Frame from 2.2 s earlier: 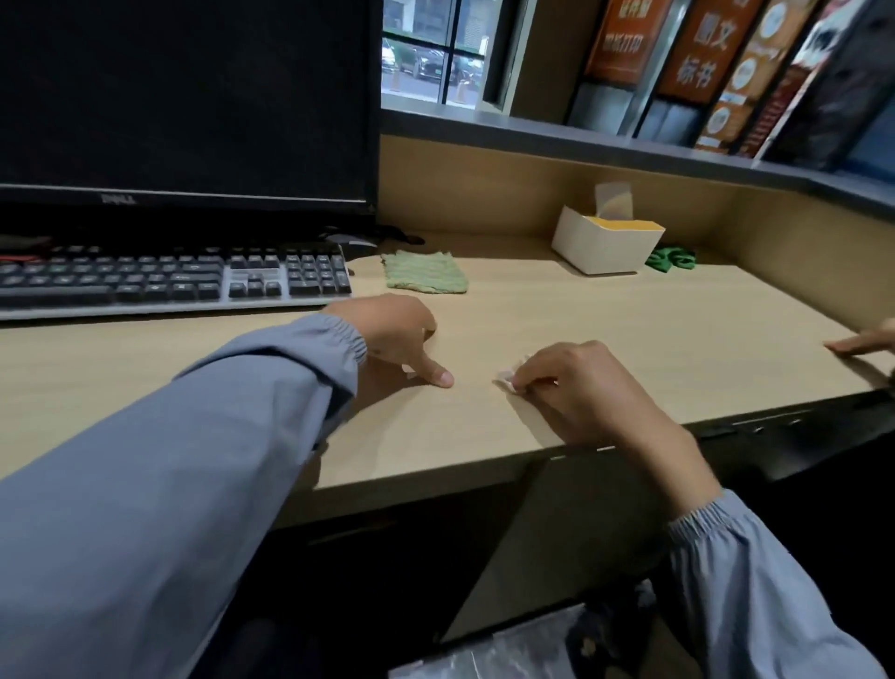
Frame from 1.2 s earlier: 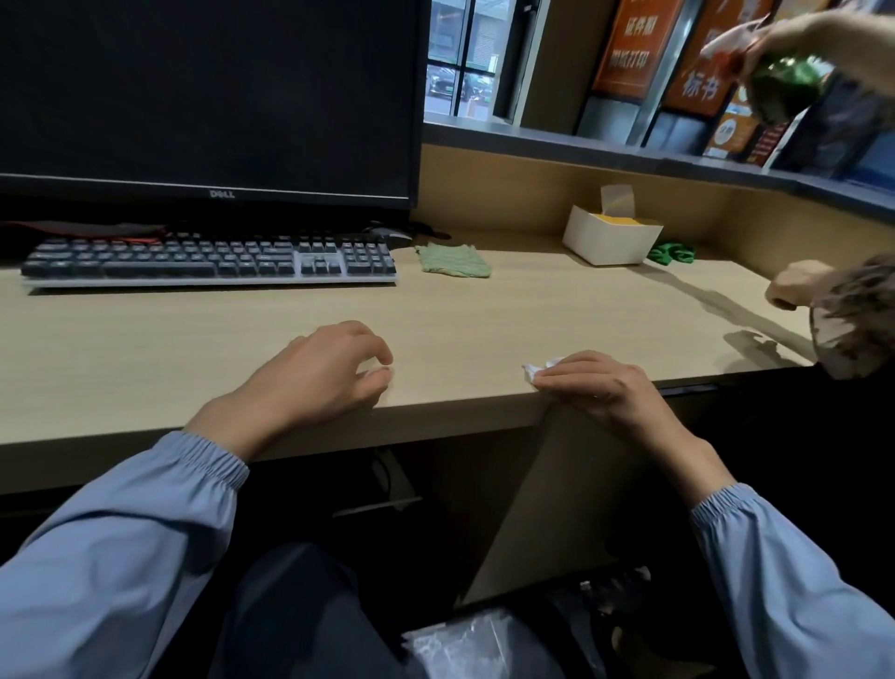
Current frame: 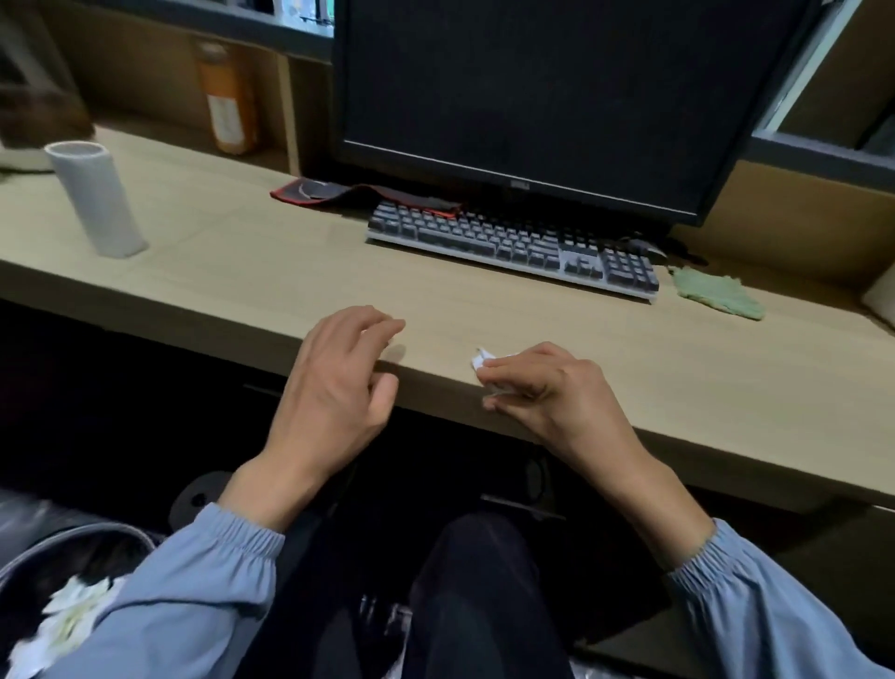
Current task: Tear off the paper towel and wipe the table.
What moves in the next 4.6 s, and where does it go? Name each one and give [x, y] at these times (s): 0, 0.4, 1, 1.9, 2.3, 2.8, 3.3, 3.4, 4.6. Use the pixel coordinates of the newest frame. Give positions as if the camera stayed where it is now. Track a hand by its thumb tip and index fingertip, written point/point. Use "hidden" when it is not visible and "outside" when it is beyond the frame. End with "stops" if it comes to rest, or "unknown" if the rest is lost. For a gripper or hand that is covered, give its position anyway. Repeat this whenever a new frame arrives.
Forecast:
crumpled white paper towel: [484, 363] [362, 331] [210, 296] [120, 274] [228, 298] [526, 369] [790, 440] [842, 453] [353, 318]
left hand: [370, 373]/[385, 325] [269, 379]/[259, 312] [188, 387]/[149, 324] [144, 393]/[97, 333] [204, 381]/[178, 314] [415, 412]/[433, 348] [562, 445]/[593, 393] [563, 445]/[591, 393] [255, 370]/[247, 326]
right hand: [490, 408]/[482, 373] [365, 376]/[360, 349] [215, 332]/[211, 317] [145, 295]/[138, 305] [241, 324]/[233, 325] [521, 412]/[510, 391] [792, 489]/[782, 459] [838, 505]/[829, 465] [352, 365]/[343, 351]

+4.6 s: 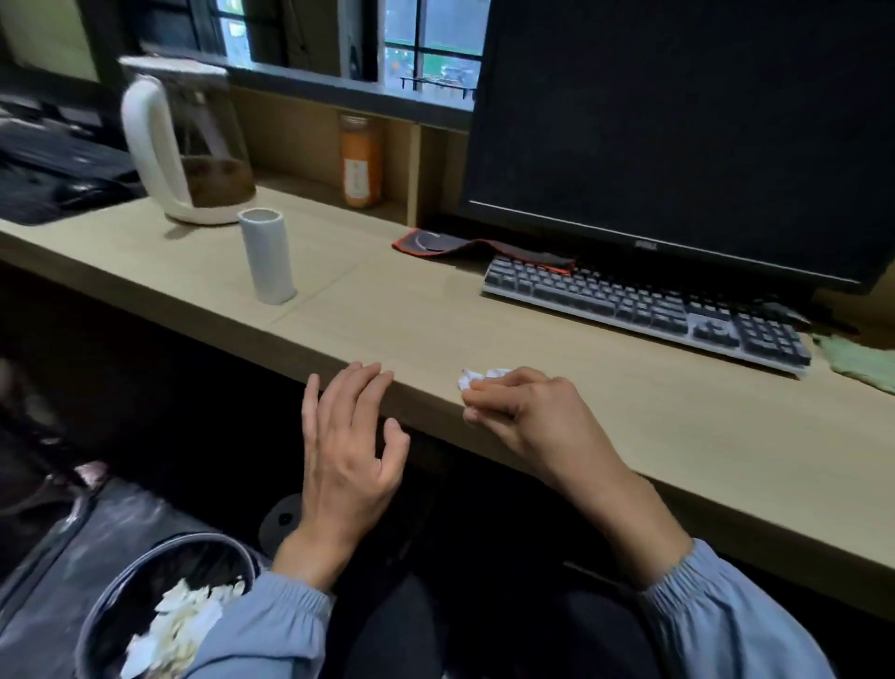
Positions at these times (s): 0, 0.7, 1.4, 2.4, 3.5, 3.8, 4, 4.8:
crumpled white paper towel: [480, 377] [277, 318] [479, 378] outside outside outside [851, 523] outside
left hand: [386, 421]/[381, 377] [262, 385]/[253, 346] [428, 391]/[434, 353] [681, 472]/[686, 457] [633, 482]/[639, 450] [619, 487]/[637, 450] [616, 488]/[636, 449] [611, 480]/[633, 446]
right hand: [475, 423]/[468, 409] [280, 336]/[276, 335] [510, 403]/[521, 415] outside outside/[889, 546] outside [851, 616]/[800, 528] outside

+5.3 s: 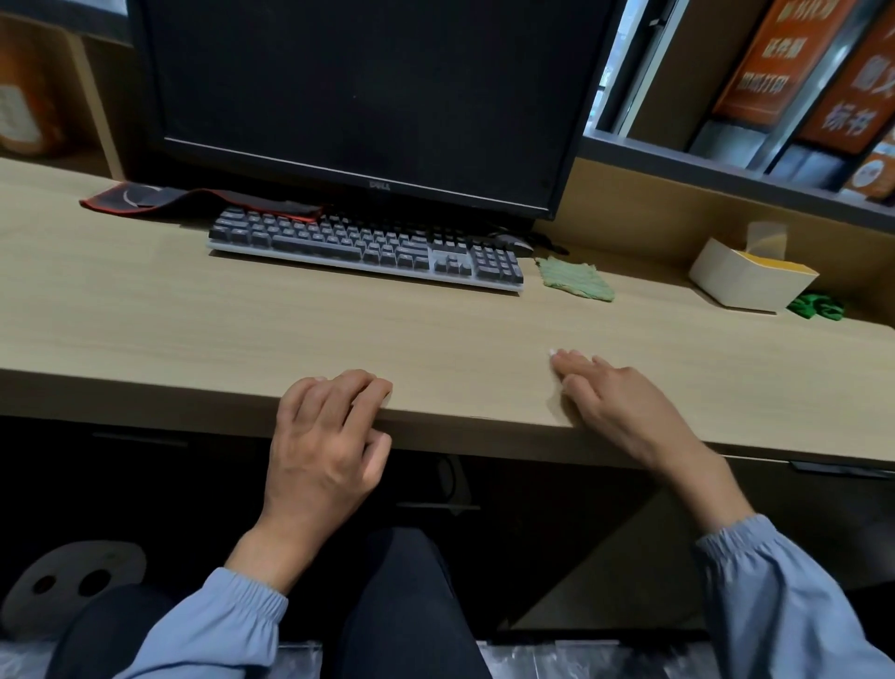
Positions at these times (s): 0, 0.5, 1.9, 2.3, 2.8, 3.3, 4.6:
crumpled white paper towel: [559, 354] [530, 344] [476, 309] [400, 308] [324, 314] hidden outside
left hand: [353, 421]/[369, 383] [353, 420]/[370, 382] [233, 440]/[232, 371] [198, 436]/[191, 362] [158, 432]/[139, 355] [97, 437]/[67, 353] outside
right hand: [555, 377]/[530, 354] [521, 359]/[509, 335] [433, 315]/[441, 300] [385, 325]/[387, 301] [318, 334]/[325, 303] [259, 328]/[267, 299] outside

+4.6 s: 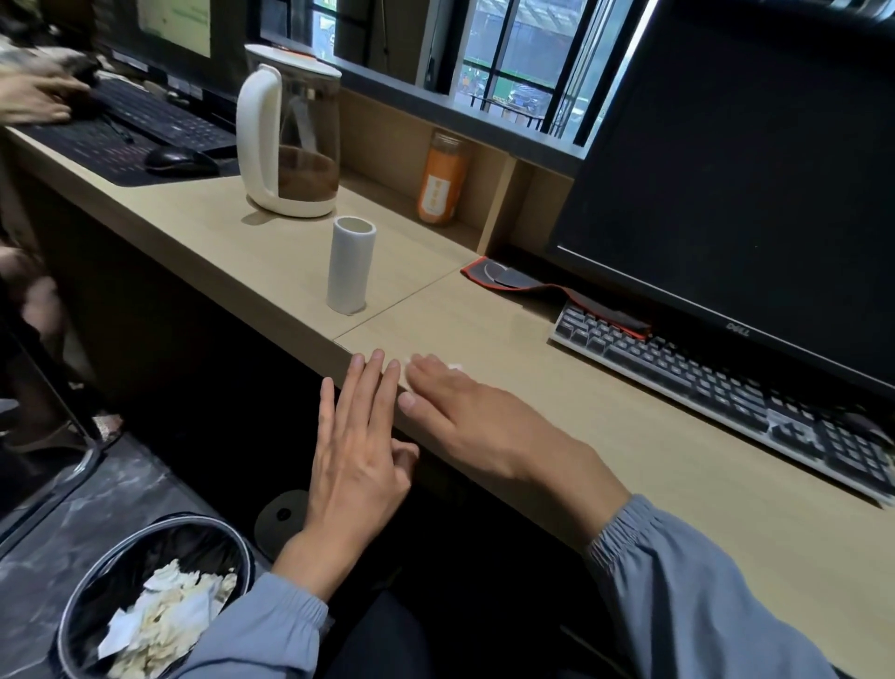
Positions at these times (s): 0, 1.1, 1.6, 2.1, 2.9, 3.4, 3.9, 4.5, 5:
crumpled white paper towel: [450, 368] hidden hidden [380, 346] [390, 453] [257, 495] [174, 542] [131, 548] [117, 553]
left hand: [385, 442]/[384, 362] [342, 427]/[333, 348] [337, 431]/[336, 349] [338, 427]/[336, 349] [406, 499]/[411, 483] [258, 571]/[262, 511] [170, 544]/[169, 533] [130, 572]/[126, 544] [114, 564]/[111, 550]
right hand: [417, 398]/[417, 363] [455, 334]/[456, 314] [472, 313]/[478, 314] [391, 383]/[349, 345] [398, 435]/[386, 428] [266, 480]/[255, 464] [183, 555]/[175, 525] [133, 548]/[131, 558] [134, 549]/[123, 546]

